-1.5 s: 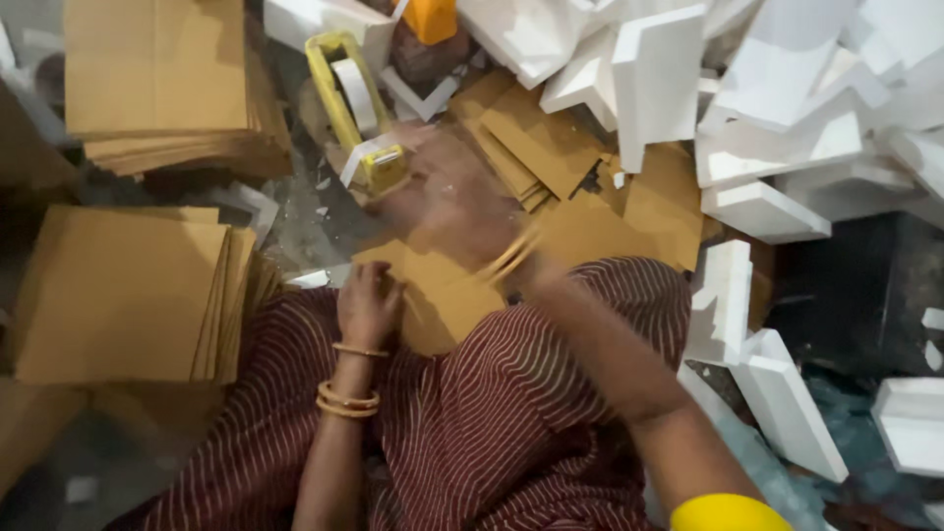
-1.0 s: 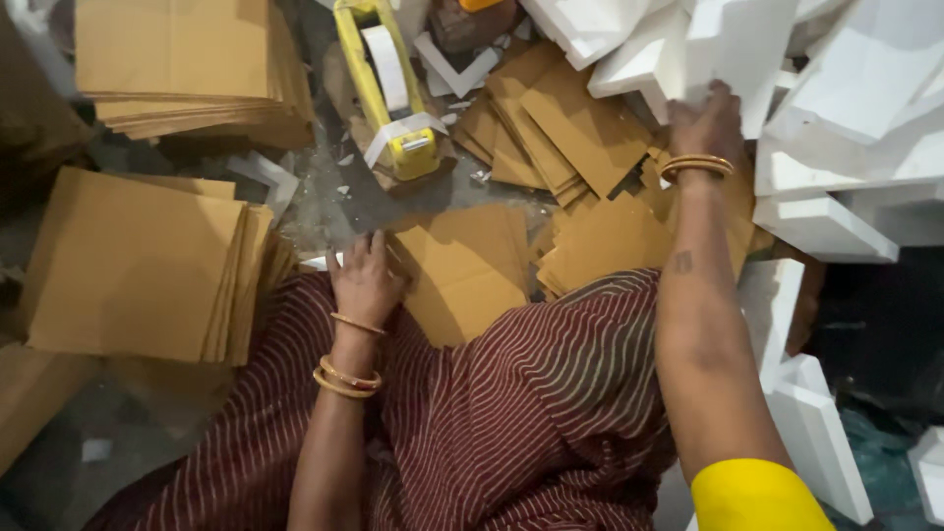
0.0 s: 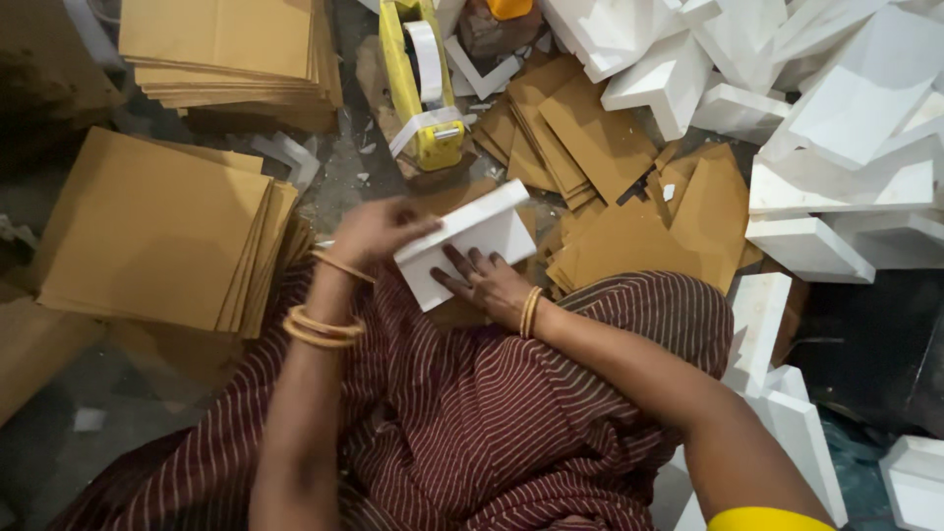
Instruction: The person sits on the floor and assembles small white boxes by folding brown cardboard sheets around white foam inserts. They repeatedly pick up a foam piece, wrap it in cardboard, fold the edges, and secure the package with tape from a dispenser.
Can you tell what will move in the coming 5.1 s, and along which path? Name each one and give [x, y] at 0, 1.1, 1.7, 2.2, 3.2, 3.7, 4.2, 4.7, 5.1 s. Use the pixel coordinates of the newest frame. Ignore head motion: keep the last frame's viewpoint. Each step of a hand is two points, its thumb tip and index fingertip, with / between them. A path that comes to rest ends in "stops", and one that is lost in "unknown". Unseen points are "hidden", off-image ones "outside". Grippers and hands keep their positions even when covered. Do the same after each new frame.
white L-shaped foam piece: [465, 245] [457, 228] [460, 227] [458, 241] [413, 283] [412, 285] [410, 287] [417, 283] [449, 235]
brown cardboard liner sheet: [597, 134] [597, 134] [591, 102] [495, 171] [468, 230] [447, 246] [465, 240] [446, 229] [482, 278]
left hand: [434, 231]/[411, 225] [430, 222]/[421, 202] [434, 227]/[422, 206] [440, 232]/[424, 209] [419, 232]/[421, 222] [426, 223]/[429, 203] [429, 223]/[433, 189] [425, 232]/[418, 216] [444, 236]/[430, 201]
right hand: [472, 297]/[432, 271] [497, 184]/[495, 169] [620, 141]/[616, 122] [526, 238]/[521, 200] [507, 254]/[489, 234] [481, 282]/[456, 255] [508, 248]/[509, 203] [467, 238]/[494, 176] [528, 260]/[514, 246]

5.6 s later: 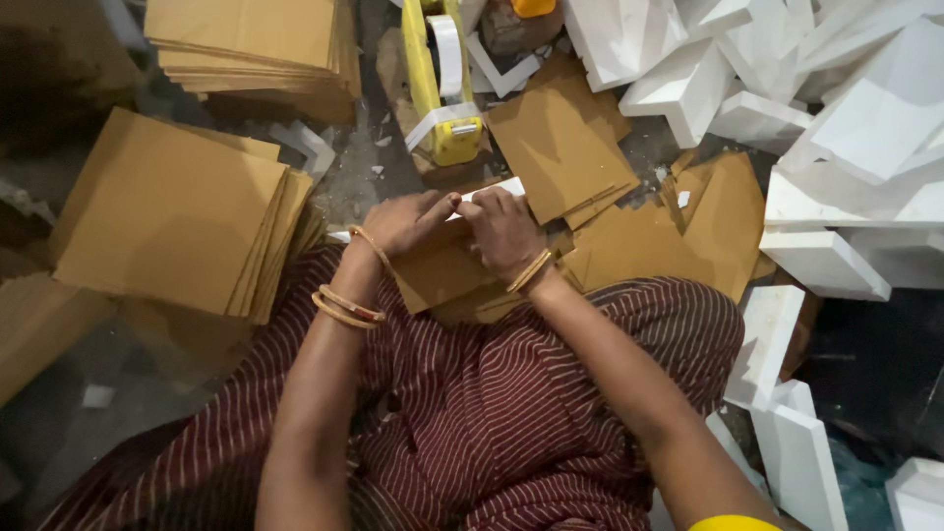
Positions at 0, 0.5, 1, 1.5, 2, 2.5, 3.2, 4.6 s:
white L-shaped foam piece: [469, 204] [461, 194] [464, 190] [463, 187] [437, 191] [434, 194] [436, 193] [458, 230]
brown cardboard liner sheet: [450, 263] [461, 241] [466, 233] [478, 229] [457, 233] [458, 232] [458, 235] [473, 270]
left hand: [452, 202]/[444, 206] [427, 207]/[432, 186] [432, 207]/[439, 171] [438, 203]/[441, 178] [413, 202]/[416, 180] [420, 205]/[421, 189] [421, 207]/[424, 190] [449, 233]/[453, 210]
right hand: [476, 233]/[460, 202] [488, 220]/[486, 156] [487, 210]/[512, 145] [510, 178]/[531, 138] [482, 195]/[482, 174] [477, 111]/[470, 111] [486, 206]/[487, 205] [508, 192]/[513, 173]

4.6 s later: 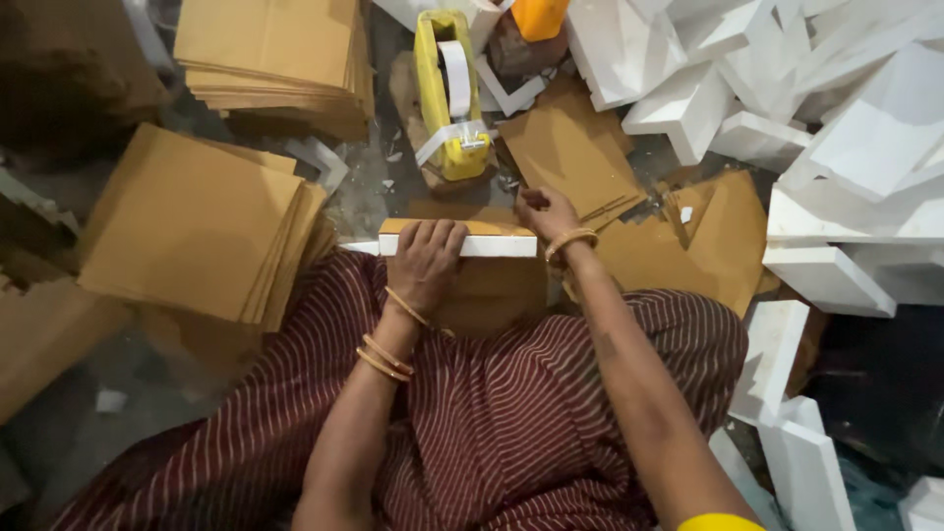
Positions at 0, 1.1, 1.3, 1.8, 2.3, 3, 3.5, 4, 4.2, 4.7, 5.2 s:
white L-shaped foam piece: [465, 245] [495, 194] [513, 186] [516, 184] [507, 179] [498, 204] [510, 218] [507, 222] [505, 220] [496, 201] [422, 231]
brown cardboard outer sheet: [472, 229] hidden hidden hidden hidden hidden hidden hidden hidden [435, 200] [461, 195]
brown cardboard liner sheet: [479, 285] [495, 237] [519, 232] [530, 223] [524, 223] [496, 249] [490, 256] [499, 258] [497, 257] [490, 242] [462, 250]
left hand: [456, 248]/[461, 225] [440, 220]/[438, 193] [459, 213]/[450, 188] [462, 211]/[456, 179] [467, 205]/[446, 171] [443, 223]/[450, 172] [445, 230]/[451, 200] [440, 237]/[450, 205] [446, 237]/[450, 207] [465, 235]/[429, 196] [436, 234]/[444, 194]
right hand: [514, 208]/[518, 190] [474, 134]/[477, 131] [475, 214]/[471, 208] [474, 219]/[475, 219] [468, 226]/[468, 221] [465, 183]/[473, 175] [466, 199]/[478, 195] [483, 200]/[488, 196] [483, 200]/[492, 193] [526, 228]/[532, 193] [538, 217]/[558, 188]

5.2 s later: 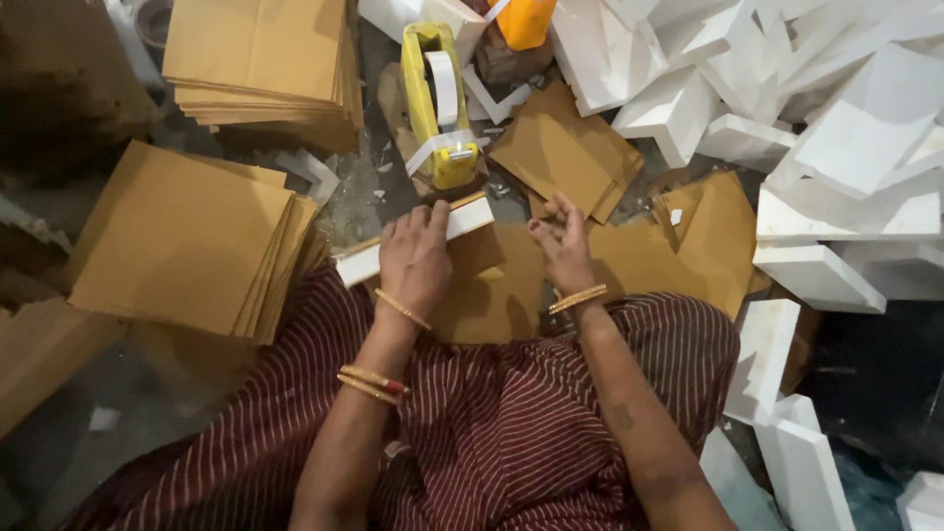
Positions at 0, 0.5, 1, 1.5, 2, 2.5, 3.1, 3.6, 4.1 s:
white L-shaped foam piece: [420, 240] [425, 227] [423, 220] [426, 223] [423, 226] [445, 258] [474, 224] [473, 213] [509, 196]
brown cardboard outer sheet: [457, 204] hidden hidden hidden hidden [442, 234] [474, 208] hidden hidden
brown cardboard liner sheet: [460, 258] [455, 263] [452, 258] [460, 259] [458, 259] [475, 295] [475, 259] [489, 250] [522, 233]
left hand: [434, 243]/[441, 203] [440, 222]/[441, 193] [444, 220]/[442, 192] [444, 219]/[450, 201] [443, 227]/[452, 196] [468, 261]/[474, 233] [420, 239]/[421, 211] [439, 244]/[435, 210] [458, 227]/[455, 193]
right hand: [535, 223]/[555, 193] [459, 143]/[460, 152] [480, 241]/[475, 235] [493, 230]/[505, 222] [468, 188]/[465, 184] [496, 222]/[494, 212] [532, 229]/[525, 196] [482, 137]/[483, 138] [473, 242]/[471, 236]

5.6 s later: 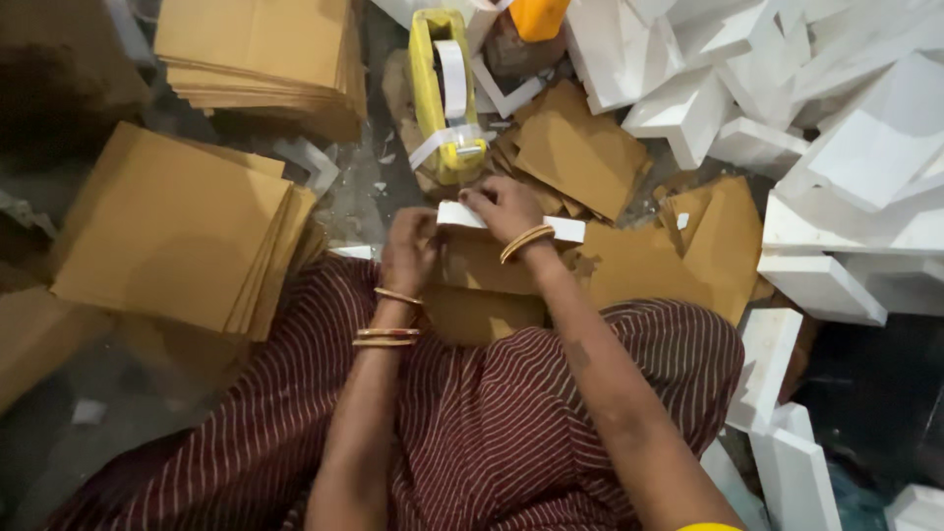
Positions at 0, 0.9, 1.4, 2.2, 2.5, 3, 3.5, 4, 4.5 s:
white L-shaped foam piece: [510, 224] [493, 238] [495, 241] [490, 244] [487, 247] [425, 191] hidden hidden hidden
brown cardboard liner sheet: [494, 263] [488, 277] [489, 282] [481, 288] [484, 292] [478, 188] hidden hidden hidden
brown cardboard outer sheet: hidden hidden hidden hidden hidden [511, 331] [511, 331] [516, 279] [507, 259]
left hand: [437, 234]/[432, 210] [444, 260]/[437, 229] [440, 265]/[435, 230] [451, 272]/[429, 210] [439, 277]/[423, 221] [430, 287]/[417, 282] [428, 272]/[405, 243] [435, 259]/[410, 227] [429, 261]/[408, 229]
right hand: [465, 198]/[473, 198] [455, 220]/[455, 218] [467, 220]/[483, 206] [500, 263]/[495, 228] [504, 262]/[491, 227] [501, 231]/[516, 214] [488, 268]/[503, 219] [507, 259]/[527, 238] [495, 245]/[521, 201]

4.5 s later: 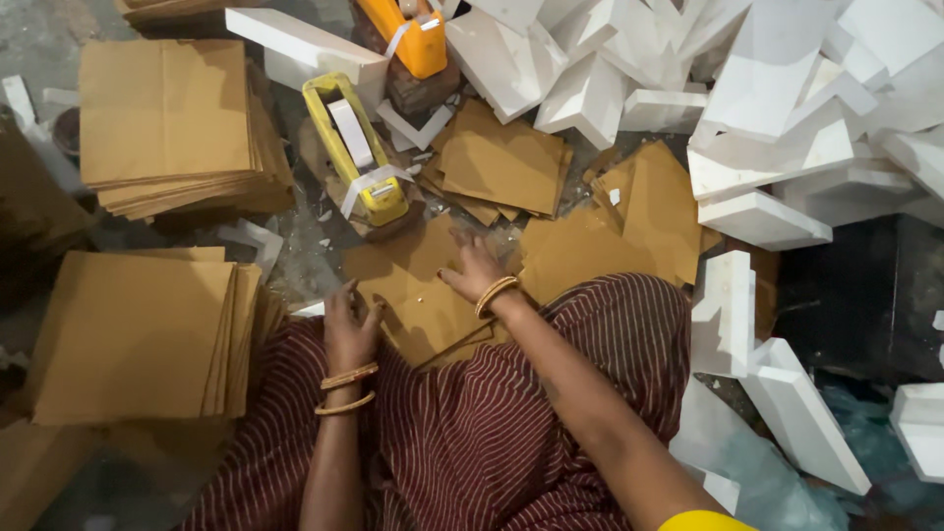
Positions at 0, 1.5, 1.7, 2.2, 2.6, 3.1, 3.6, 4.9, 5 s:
white L-shaped foam piece: [509, 12] outside [483, 62] [403, 290] [404, 335] [413, 329] [395, 300] [403, 277] [403, 279]
brown cardboard outer sheet: [416, 289] [387, 252] [398, 272] [386, 352] [371, 287] [344, 296] [371, 265] hidden hidden
brown cardboard liner sheet: [503, 159] [503, 159] [503, 159] [503, 159] [503, 159] [503, 159] [503, 159] [489, 150] [488, 147]
left hand: [379, 306]/[353, 281] [392, 304]/[359, 259] [388, 302]/[358, 261] [369, 301]/[346, 276] [360, 302]/[355, 264] [416, 322]/[392, 288] [369, 292]/[359, 264] [388, 282]/[371, 259] [389, 283]/[371, 259]
right hand: [440, 274]/[456, 227] [529, 1]/outside [608, 83]/[580, 64] [472, 276]/[466, 249] [427, 313]/[401, 310] [430, 312]/[405, 284] [425, 284]/[431, 242] [483, 186]/[494, 163] [484, 177]/[495, 162]

